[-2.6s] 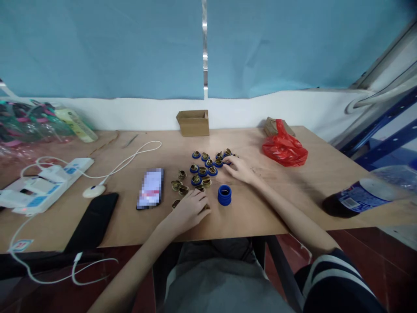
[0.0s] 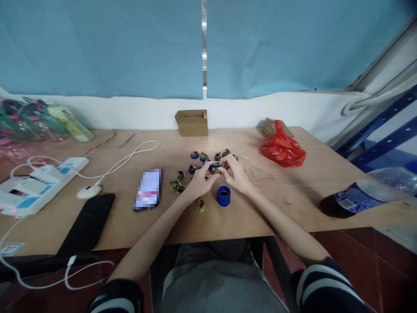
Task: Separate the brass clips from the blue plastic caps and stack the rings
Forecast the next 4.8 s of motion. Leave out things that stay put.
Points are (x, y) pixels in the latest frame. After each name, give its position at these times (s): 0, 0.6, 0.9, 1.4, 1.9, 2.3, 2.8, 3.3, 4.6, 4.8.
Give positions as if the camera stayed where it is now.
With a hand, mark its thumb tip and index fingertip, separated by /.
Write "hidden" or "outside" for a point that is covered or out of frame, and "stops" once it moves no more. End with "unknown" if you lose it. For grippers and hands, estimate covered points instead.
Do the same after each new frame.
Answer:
blue plastic ring: (215, 167) (211, 165) (214, 167) (209, 162) (228, 171) (224, 191) stops
brass clip: (215, 171) (212, 163) (217, 163) (223, 158) (243, 149) (239, 151) (236, 154) (223, 162) (216, 167) (208, 162)
left hand: (218, 174)/(219, 164) (211, 166)/(213, 161) (213, 164)/(216, 156) (216, 167)/(211, 155) (236, 178)/(232, 171) (233, 200)/(226, 190) (232, 200)/(224, 189) (222, 162)/(225, 167) (214, 162)/(217, 166) (207, 156)/(209, 158)
right hand: (220, 167)/(221, 167) (219, 167)/(218, 167) (218, 164)/(220, 166) (225, 157)/(228, 164) (245, 146)/(247, 151) (240, 149)/(244, 154) (235, 152)/(239, 158) (225, 164)/(228, 166) (222, 162)/(228, 173) (238, 152)/(236, 157)

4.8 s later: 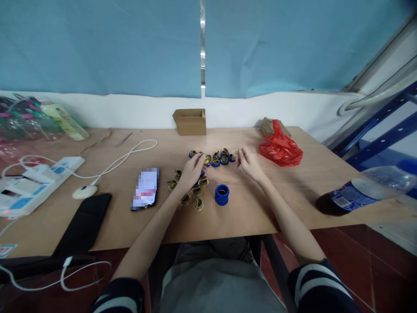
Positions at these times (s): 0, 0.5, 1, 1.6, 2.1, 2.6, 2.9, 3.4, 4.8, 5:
brass clip: (207, 161) (178, 163) (180, 165) (180, 166) stops
blue plastic ring: (192, 181) (192, 181) (192, 181) (194, 176) (215, 161) stops
brass clip: (192, 178) (192, 178) (192, 178) (193, 173) (215, 164) (212, 164) (214, 165) (215, 167) (217, 160) (219, 159)
left hand: (205, 156)/(207, 157) (181, 159)/(177, 161) (185, 164)/(181, 162) (195, 169)/(191, 173) (214, 164)/(205, 164) (216, 169)/(209, 161) (220, 175)/(213, 160) (222, 175)/(213, 164) (216, 165)/(217, 156) (215, 164)/(214, 154)
right hand: (236, 151)/(234, 156) (248, 168)/(247, 170) (249, 165)/(249, 168) (239, 158)/(239, 163) (216, 169)/(219, 165) (217, 167)/(217, 162) (219, 166)/(218, 162) (219, 165)/(220, 163) (220, 160)/(220, 161) (219, 160)/(222, 164)

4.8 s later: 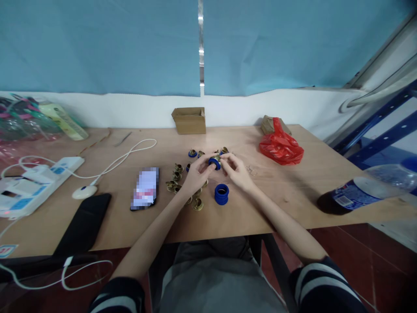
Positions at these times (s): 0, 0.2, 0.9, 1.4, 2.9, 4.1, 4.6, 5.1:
blue plastic ring: (214, 163) (213, 162) (222, 185) (221, 187) stops
brass clip: (216, 159) (218, 158) (230, 151) (228, 153) (193, 155) hidden hidden (169, 170)
blue plastic ring: (188, 168) (188, 168) (188, 168) (188, 168) (188, 168) (188, 168) (191, 168) (199, 157)
brass clip: (189, 165) (189, 165) (189, 165) (189, 165) (189, 165) (189, 165) (190, 165) (196, 155)
left hand: (215, 164)/(217, 155) (215, 163)/(214, 153) (227, 194)/(226, 182) (227, 192)/(229, 179) (198, 158)/(193, 149) (173, 163)/(170, 166) (192, 165)/(191, 165) (199, 159)/(197, 151)
right hand: (219, 159)/(220, 160) (219, 159)/(222, 163) (231, 151)/(234, 157) (227, 154)/(231, 159) (241, 148)/(239, 157) (249, 166)/(248, 168) (246, 165)/(246, 167) (232, 155)/(232, 159)

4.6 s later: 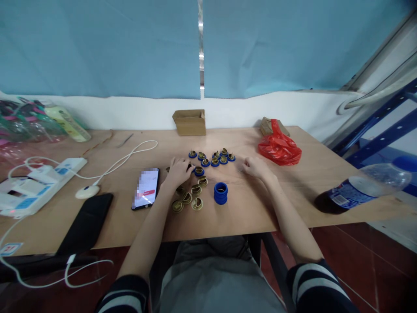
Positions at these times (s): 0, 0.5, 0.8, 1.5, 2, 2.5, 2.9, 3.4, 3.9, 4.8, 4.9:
blue plastic ring: (191, 168) (198, 156) (212, 166) (214, 159) (215, 161) (213, 160) (213, 160) (215, 162) stops
brass clip: (190, 165) (196, 155) (214, 163) (215, 164) (215, 165) (214, 163) (213, 164) (212, 163) (213, 165) (217, 159) (218, 159)
left hand: (192, 166)/(191, 166) (199, 160)/(197, 152) (215, 168)/(215, 159) (221, 171)/(212, 155) (222, 175)/(216, 158) (219, 169)/(214, 157) (223, 174)/(217, 158) (225, 173)/(218, 159) (223, 174)/(217, 159) (218, 168)/(217, 155) (216, 165)/(215, 155)
right hand: (245, 165)/(245, 168) (231, 156)/(231, 159) (219, 165)/(220, 157) (220, 163)/(221, 159) (221, 165)/(222, 161) (222, 165)/(221, 159) (221, 165)/(220, 160) (223, 165)/(221, 160) (222, 164)/(222, 163) (222, 158)/(221, 158) (222, 159)/(222, 161)

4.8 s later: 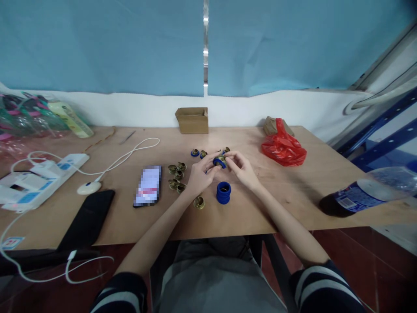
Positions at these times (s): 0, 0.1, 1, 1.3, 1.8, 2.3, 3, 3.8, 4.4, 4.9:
blue plastic ring: (219, 163) (220, 161) (222, 163) (220, 162) (225, 186) stops
brass clip: (222, 158) (223, 157) (222, 161) (227, 157) (228, 158) (227, 158) (221, 161) (189, 159) (192, 176) hidden
left hand: (221, 167)/(220, 154) (219, 164)/(218, 154) (226, 170)/(223, 155) (224, 170)/(222, 155) (228, 196)/(233, 182) (227, 193)/(229, 178) (220, 165)/(221, 156) (192, 162)/(192, 156) (189, 182)/(193, 180) (199, 166)/(202, 167)
right hand: (226, 157)/(225, 157) (226, 158)/(225, 160) (226, 160)/(228, 166) (229, 155)/(233, 162) (230, 153)/(236, 162) (229, 155)/(235, 162) (224, 167)/(224, 160) (227, 163)/(226, 165) stops

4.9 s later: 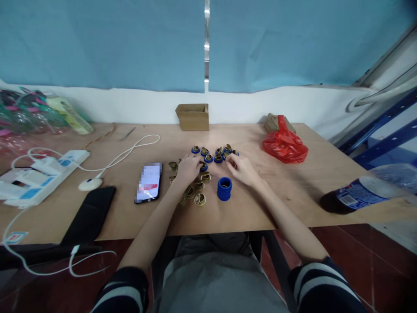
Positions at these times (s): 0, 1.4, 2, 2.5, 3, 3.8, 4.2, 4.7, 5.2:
blue plastic ring: (203, 168) (218, 156) (217, 157) (218, 159) (221, 158) (220, 159) stops
brass clip: (203, 165) (219, 160) (218, 160) (218, 162) (220, 160) (220, 159) stops
left hand: (200, 163)/(202, 164) (220, 164)/(214, 158) (222, 167)/(214, 157) (223, 170)/(215, 159) (222, 166)/(220, 156) (220, 164)/(219, 157) (219, 163)/(216, 158) (220, 165)/(217, 160) (217, 163)/(214, 161)
right hand: (228, 163)/(227, 165) (223, 161)/(221, 155) (223, 161)/(224, 159) (225, 162)/(225, 160) (227, 161)/(226, 160) (226, 161)/(223, 159) (224, 162)/(223, 158) (224, 163)/(226, 158) (224, 160)/(226, 160)

